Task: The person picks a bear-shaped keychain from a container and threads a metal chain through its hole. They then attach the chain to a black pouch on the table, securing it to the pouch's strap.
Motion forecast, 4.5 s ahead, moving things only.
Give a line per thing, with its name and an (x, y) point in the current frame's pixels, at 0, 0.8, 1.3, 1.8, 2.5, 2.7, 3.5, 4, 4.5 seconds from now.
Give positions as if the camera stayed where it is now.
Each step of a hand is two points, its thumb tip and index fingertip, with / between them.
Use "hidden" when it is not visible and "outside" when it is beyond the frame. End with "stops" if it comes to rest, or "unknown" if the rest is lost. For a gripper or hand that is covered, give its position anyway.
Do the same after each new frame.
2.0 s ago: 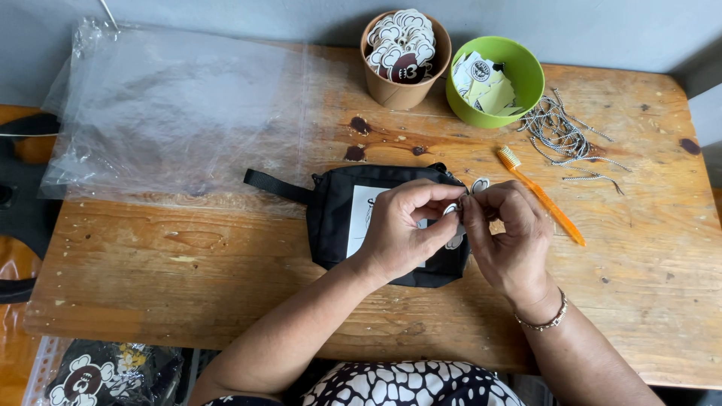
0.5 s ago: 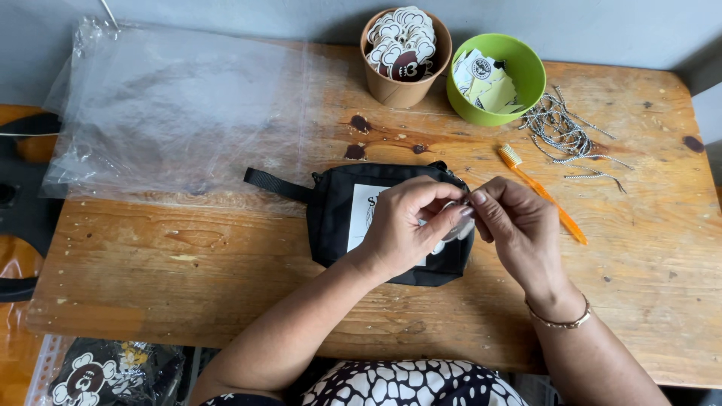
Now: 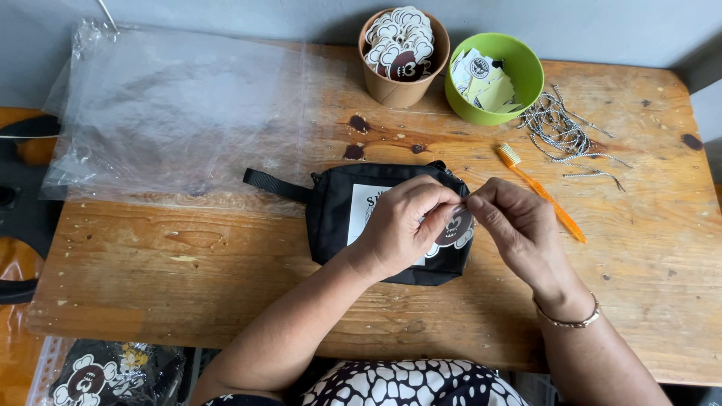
brown bear-like skull and crossbones tag: (453, 227) (442, 243) (431, 256) (436, 251) (440, 214) (453, 216) (464, 201) stops
short black-and-white cord: (464, 202) (469, 211) (468, 219) (462, 225) (460, 205) (459, 198) (465, 198) stops
left hand: (455, 202)/(461, 201) (460, 204)/(460, 209) (467, 226)/(463, 236) (458, 225)/(448, 235) (441, 187)/(444, 182) (450, 202)/(458, 185) (455, 207)/(467, 189) (456, 209)/(466, 193) (453, 200)/(463, 186)
right hand: (468, 195)/(469, 217) (477, 216)/(476, 219) (473, 218)/(471, 221) (465, 227)/(467, 228) (461, 214)/(465, 218) (467, 201)/(468, 207) (468, 199)/(473, 206) (469, 197)/(472, 204) (471, 196)/(472, 198)

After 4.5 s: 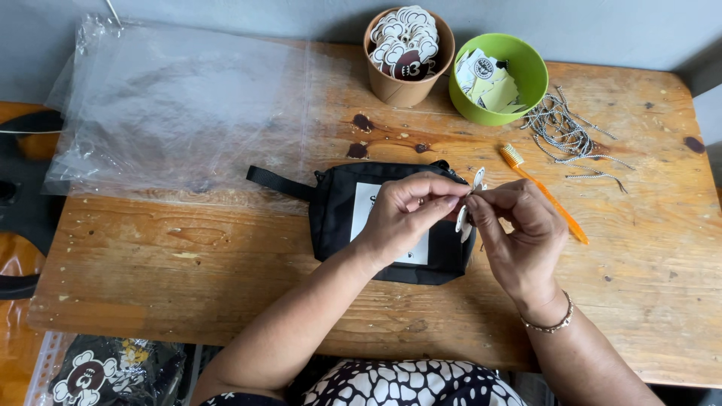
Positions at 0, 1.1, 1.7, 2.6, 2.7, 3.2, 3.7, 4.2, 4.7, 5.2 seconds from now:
brown bear-like skull and crossbones tag: (469, 205) (462, 222) (462, 225) (421, 238) (421, 238) (431, 233) (443, 228) (457, 243) (466, 255) (466, 273)
short black-and-white cord: (469, 194) (469, 198) (453, 195) (427, 209) (428, 209) (435, 201) (441, 191) (448, 195) (447, 203) (432, 219)
left hand: (457, 199)/(468, 185) (469, 201)/(473, 202) (440, 188)/(452, 195) (421, 172)/(419, 187) (423, 180)/(420, 186) (430, 187)/(433, 174) (430, 181)/(442, 168) (446, 194)/(445, 189) (446, 190)/(450, 182) (409, 209)/(407, 195)
right hand: (475, 195)/(477, 197) (471, 200)/(473, 205) (466, 203)/(463, 201) (450, 216)/(430, 205) (444, 222)/(431, 205) (454, 193)/(447, 194) (454, 192)/(450, 188) (465, 199)/(457, 192) (444, 214)/(447, 217) (438, 231)/(445, 228)

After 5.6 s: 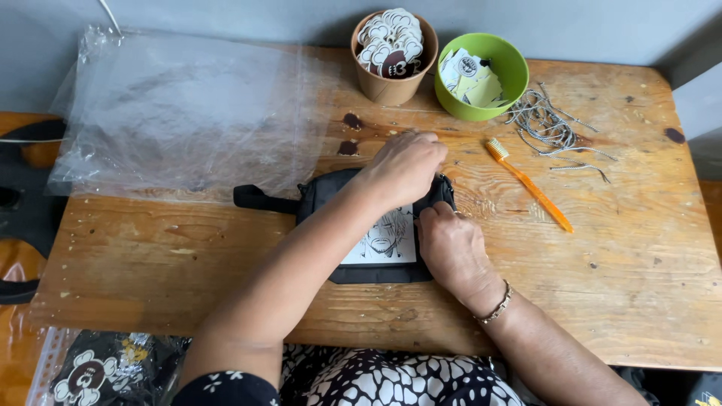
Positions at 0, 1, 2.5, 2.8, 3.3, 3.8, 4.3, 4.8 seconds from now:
black pouch with white Shanks print: (377, 226) (388, 241) (390, 235) stops
brown bear-like skull and crossbones tag: (454, 259) (450, 247) (446, 233) stops
short black-and-white cord: (419, 207) (415, 194) (423, 184) hidden hidden hidden hidden hidden
left hand: (427, 169)/(430, 172) (411, 168)/(414, 161) (408, 165)/(413, 160) (409, 165)/(409, 165) (417, 155)/(410, 160) (424, 166)/(418, 170) (415, 165)/(424, 168) (419, 163)/(425, 167)
right hand: (420, 224)/(428, 228) (421, 205)/(423, 210) (422, 193)/(422, 195) (422, 195)/(422, 195) (420, 197)/(421, 196) (424, 201)/(429, 205) stops

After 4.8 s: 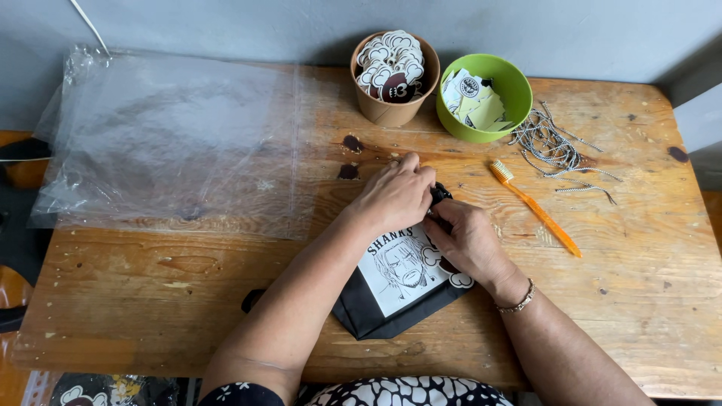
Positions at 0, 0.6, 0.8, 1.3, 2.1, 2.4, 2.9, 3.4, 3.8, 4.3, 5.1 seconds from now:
brown bear-like skull and crossbones tag: (450, 262) (451, 256) (451, 256) (459, 256) (462, 250) (463, 255) (463, 263) stops
short black-and-white cord: hidden (436, 218) (435, 219) (451, 222) (459, 200) (457, 204) (459, 207) (455, 209) (450, 208) stops
left hand: (424, 187)/(429, 190) (423, 184)/(426, 184) (425, 183)/(426, 175) (425, 191)/(431, 163) (441, 201)/(454, 189) (436, 196)/(443, 188) (437, 189)/(429, 161) (429, 199)/(438, 206) (444, 208)/(437, 202) (422, 192)/(427, 191) (405, 204)/(407, 200)
right hand: (425, 224)/(433, 227) (440, 221)/(436, 216) (438, 223)/(437, 215) (447, 228)/(441, 222) (459, 212)/(462, 185) (456, 216)/(456, 199) (459, 220)/(458, 204) (461, 214)/(459, 202) (454, 216)/(452, 204) stops

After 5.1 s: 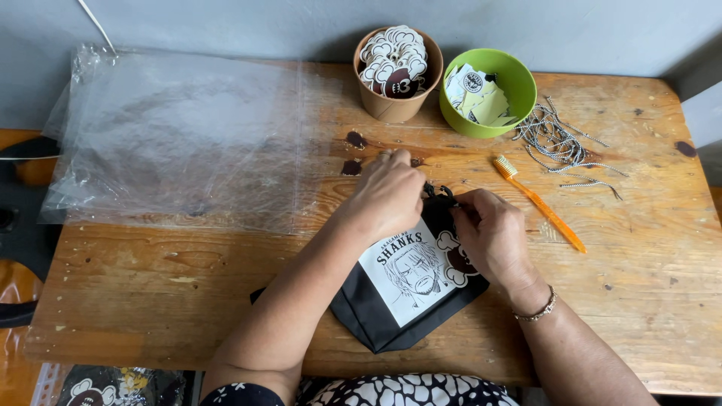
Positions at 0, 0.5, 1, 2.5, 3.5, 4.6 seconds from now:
brown bear-like skull and crossbones tag: (464, 258) (464, 257) (465, 256) (443, 238) (443, 241) (447, 244)
short black-and-white cord: (450, 200) (447, 196) (444, 194) (429, 188) (428, 188) (434, 192)
left hand: (408, 200)/(411, 196) (425, 195)/(418, 203) (423, 195)/(425, 201) (425, 190)/(429, 179) (423, 196)/(426, 175) (431, 196)/(429, 182)
right hand: (458, 211)/(458, 198) (457, 210)/(457, 197) (457, 209)/(456, 198) (433, 189)/(431, 185) (431, 188)/(431, 184) (440, 197)/(434, 192)

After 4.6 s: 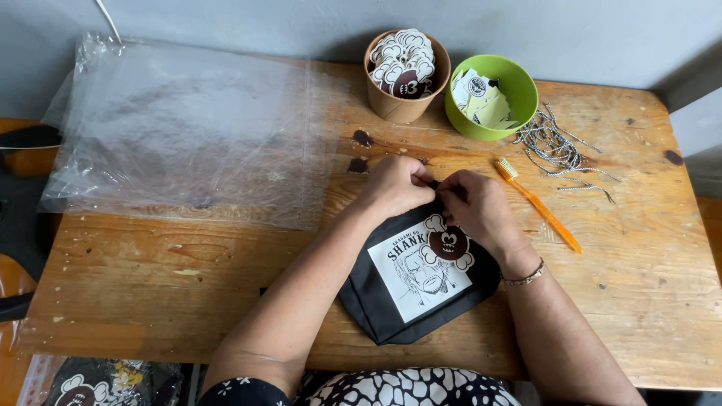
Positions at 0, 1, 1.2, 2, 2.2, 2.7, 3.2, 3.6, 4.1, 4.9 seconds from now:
black pouch with white Shanks print: (416, 268) (423, 270) (423, 270) (424, 274) (423, 276) stops
short black-and-white cord: (438, 192) (440, 193) (442, 195) (445, 208) (444, 206) hidden hidden hidden (454, 214) (448, 212)
left hand: (435, 195)/(433, 182) (435, 193)/(429, 191) (434, 194)/(433, 188) (436, 213)/(427, 213) (433, 209)/(426, 213) (443, 214)/(434, 209) (440, 217)/(432, 215) (438, 220)/(434, 214) (443, 208)/(445, 206) (437, 218)/(445, 205)
right hand: (443, 196)/(438, 191) (445, 194)/(442, 193) (448, 194)/(443, 193) (447, 196)/(443, 193) (442, 198)/(439, 195) (443, 196)/(439, 196) (440, 197)/(437, 196) (442, 198)/(442, 197) (459, 195)/(455, 193) (453, 200)/(451, 196)

